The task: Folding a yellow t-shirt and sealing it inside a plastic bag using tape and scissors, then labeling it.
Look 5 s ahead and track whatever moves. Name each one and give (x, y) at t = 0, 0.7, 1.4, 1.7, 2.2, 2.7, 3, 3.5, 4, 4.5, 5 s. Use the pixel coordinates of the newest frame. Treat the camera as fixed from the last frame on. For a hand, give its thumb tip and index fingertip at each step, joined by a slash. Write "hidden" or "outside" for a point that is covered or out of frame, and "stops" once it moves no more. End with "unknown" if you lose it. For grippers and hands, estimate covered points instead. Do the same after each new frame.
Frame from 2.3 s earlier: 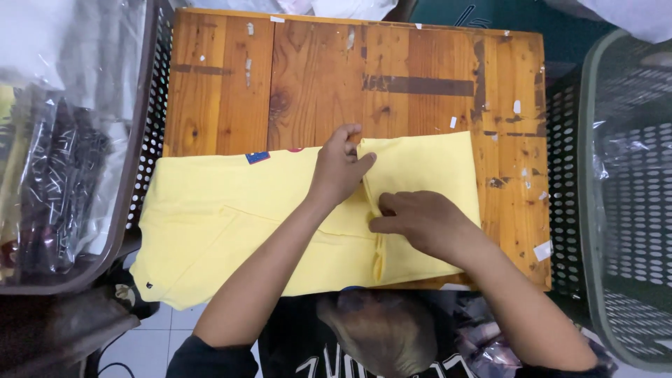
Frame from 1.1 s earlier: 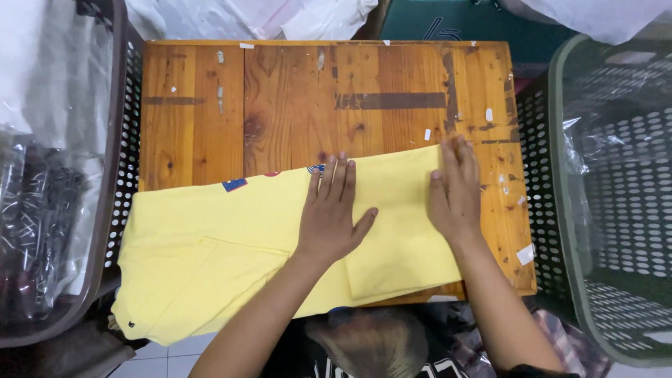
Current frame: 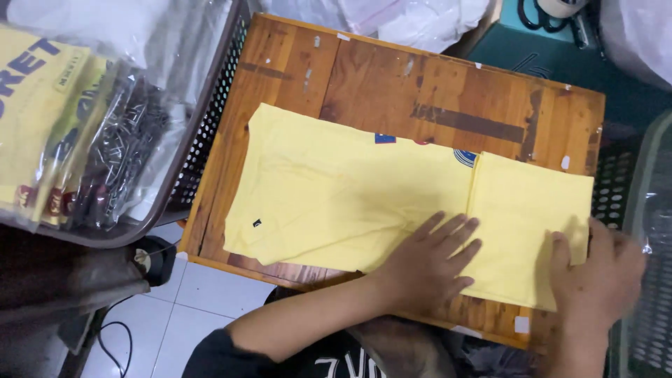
yellow printed t-shirt: (404, 205) (404, 199) (398, 188) (413, 197) (393, 214) (411, 216) (451, 232) (382, 181) (374, 195) (366, 194) (362, 194)
left hand: (469, 284)/(476, 243) (277, 228)/(257, 225) (314, 130)/(295, 102) (346, 180)/(333, 138) (380, 207)/(372, 166) (487, 275)/(496, 227) (521, 300)/(528, 259) (319, 153)/(336, 145) (297, 170)/(316, 156) (352, 191)/(351, 147) (356, 203)/(339, 153)
right hand: (565, 240)/(596, 224) (352, 188)/(359, 177) (375, 152)/(385, 120) (363, 183)/(370, 147) (578, 252)/(595, 238) (607, 264)/(604, 249) (649, 288)/(662, 251) (336, 233)/(340, 190) (421, 192)/(438, 168) (411, 178)/(428, 147) (482, 99)/(486, 86)

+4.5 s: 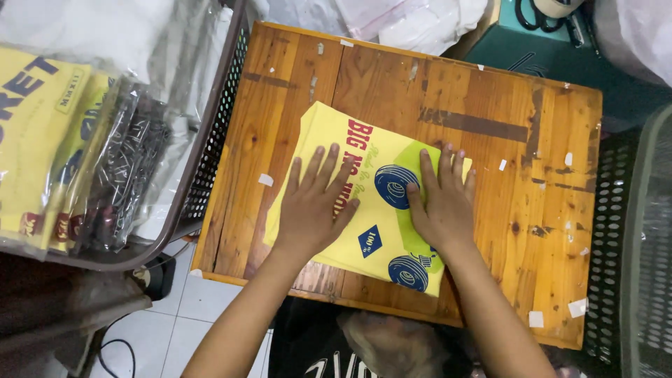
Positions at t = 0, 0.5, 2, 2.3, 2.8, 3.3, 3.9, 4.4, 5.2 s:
yellow printed t-shirt: (368, 202) (364, 202) (369, 212) (366, 229) (372, 243) (383, 252) (406, 327) (410, 203) (402, 200)
left hand: (355, 200)/(352, 157) (359, 212)/(338, 163) (275, 243)/(263, 221) (273, 230)/(259, 211) (279, 223)/(251, 197) (281, 259)/(269, 235) (315, 376)/(320, 361) (370, 126)/(344, 99) (413, 247)/(406, 198)
right hand: (411, 183)/(424, 152) (473, 103)/(475, 91) (312, 261)/(288, 232) (317, 303)/(291, 272) (380, 324)/(331, 317) (415, 339)/(378, 333) (512, 352)/(488, 327) (490, 148)/(503, 135) (431, 183)/(435, 172)

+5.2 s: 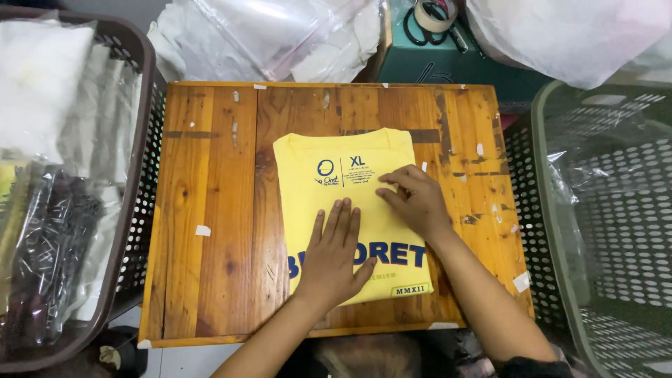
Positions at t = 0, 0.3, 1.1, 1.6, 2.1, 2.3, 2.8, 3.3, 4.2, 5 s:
yellow printed t-shirt: (353, 215) (353, 215) (353, 215) (354, 214) (356, 203) (359, 204) (361, 208) (344, 218) (445, 247) (465, 259)
clear plastic bag: hidden hidden hidden hidden hidden hidden hidden hidden (247, 212) (174, 256)
left hand: (374, 260)/(357, 212) (374, 258)/(356, 212) (376, 258)/(357, 211) (402, 180)/(391, 158) (400, 139)/(400, 145) (402, 141)/(402, 150) (401, 161)/(392, 136) outside (251, 296)/(246, 271) (191, 236)/(174, 222)
right hand: (379, 193)/(380, 181) (380, 188)/(381, 187) (462, 113)/(465, 92) (409, 139)/(413, 129) (421, 133)/(422, 123) (422, 136)/(421, 126) (410, 162)/(407, 122) (351, 188)/(340, 146) (372, 230)/(386, 164) (293, 359)/(272, 335)

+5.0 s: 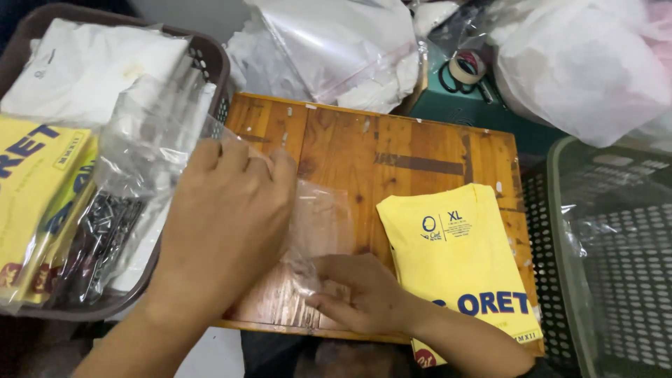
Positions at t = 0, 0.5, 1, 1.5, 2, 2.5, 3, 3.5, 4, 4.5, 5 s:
yellow printed t-shirt: (459, 273) (459, 273) (464, 276) (451, 280) (462, 301) (420, 300) (418, 290) (418, 274) (418, 266) (413, 265) (414, 263)
clear plastic bag: (252, 194) (343, 174) (324, 186) (313, 176) (311, 164) (309, 176) (318, 180) (305, 184) (301, 187) (296, 187) (310, 176)
left hand: (271, 178)/(262, 167) (345, 241)/(347, 185) (344, 264)/(345, 223) (344, 233)/(343, 220) (358, 214)/(361, 204) (360, 224)/(359, 216) (373, 247)/(370, 207) (370, 257)/(372, 215) (312, 304)/(300, 282) (315, 288)/(288, 259) (308, 270)/(296, 245)
right hand: (315, 299)/(302, 277) (417, 199)/(399, 191) (476, 215)/(498, 204) (490, 221)/(497, 235) (475, 243)/(479, 245) (391, 232)/(383, 214) (389, 222)/(389, 205) (394, 211)/(401, 193) (347, 334)/(348, 276) (359, 303)/(353, 276) (356, 298)/(349, 272)

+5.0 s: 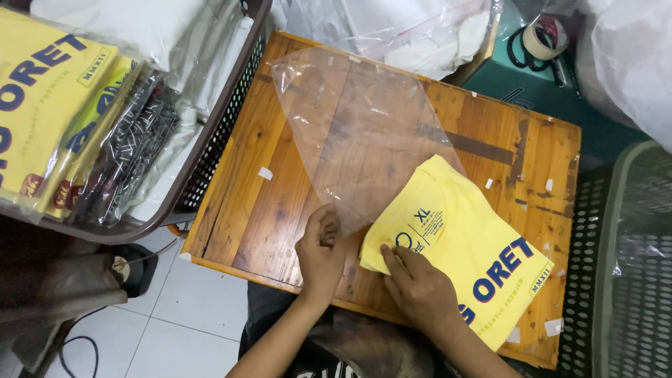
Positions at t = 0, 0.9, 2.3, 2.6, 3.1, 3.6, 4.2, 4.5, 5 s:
yellow printed t-shirt: (458, 250) (444, 239) (435, 242) (422, 232) (419, 215) (422, 216) (419, 206) (410, 201) (401, 204)
clear plastic bag: (359, 136) (344, 132) (354, 127) (354, 127) (363, 130) (370, 128) (350, 124) (338, 115) (341, 119)
left hand: (342, 237)/(333, 209) (350, 232)/(348, 214) (410, 316)/(424, 299) (440, 307)/(441, 286) (382, 256)/(375, 243) (380, 233)/(350, 201) (376, 242)/(348, 207) stops
right hand: (388, 275)/(387, 247) (362, 245)/(371, 232) (494, 261)/(519, 239) (468, 295)/(479, 250) (457, 288)/(456, 262) (461, 283)/(459, 264) (480, 292)/(470, 246) (453, 277)/(461, 243) (435, 276)/(438, 250)

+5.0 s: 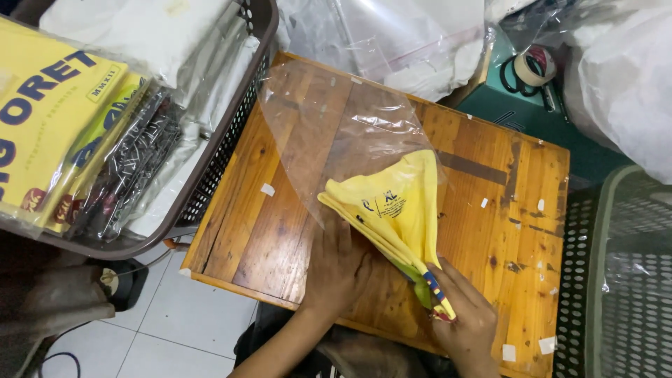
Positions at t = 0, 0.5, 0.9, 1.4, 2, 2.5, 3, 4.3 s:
yellow printed t-shirt: (397, 220) (387, 209) (391, 222) (379, 233) (352, 186) (327, 135) (345, 161) (386, 184)
clear plastic bag: (341, 136) (334, 140) (336, 145) (341, 160) (349, 170) (356, 167) (353, 180) (388, 194)
left hand: (370, 257)/(345, 220) (368, 269)/(378, 238) (292, 247)/(313, 224) (332, 229)/(347, 219) (344, 244)/(357, 225) (344, 241)/(358, 230) (318, 233)/(332, 222) (340, 285)/(343, 279)
right hand: (429, 292)/(432, 266) (426, 272)/(427, 250) (438, 298)/(438, 274) (422, 297)/(423, 277) (393, 256)/(386, 219) (351, 194)/(347, 165) (326, 255)/(315, 236) (361, 260)/(358, 218)

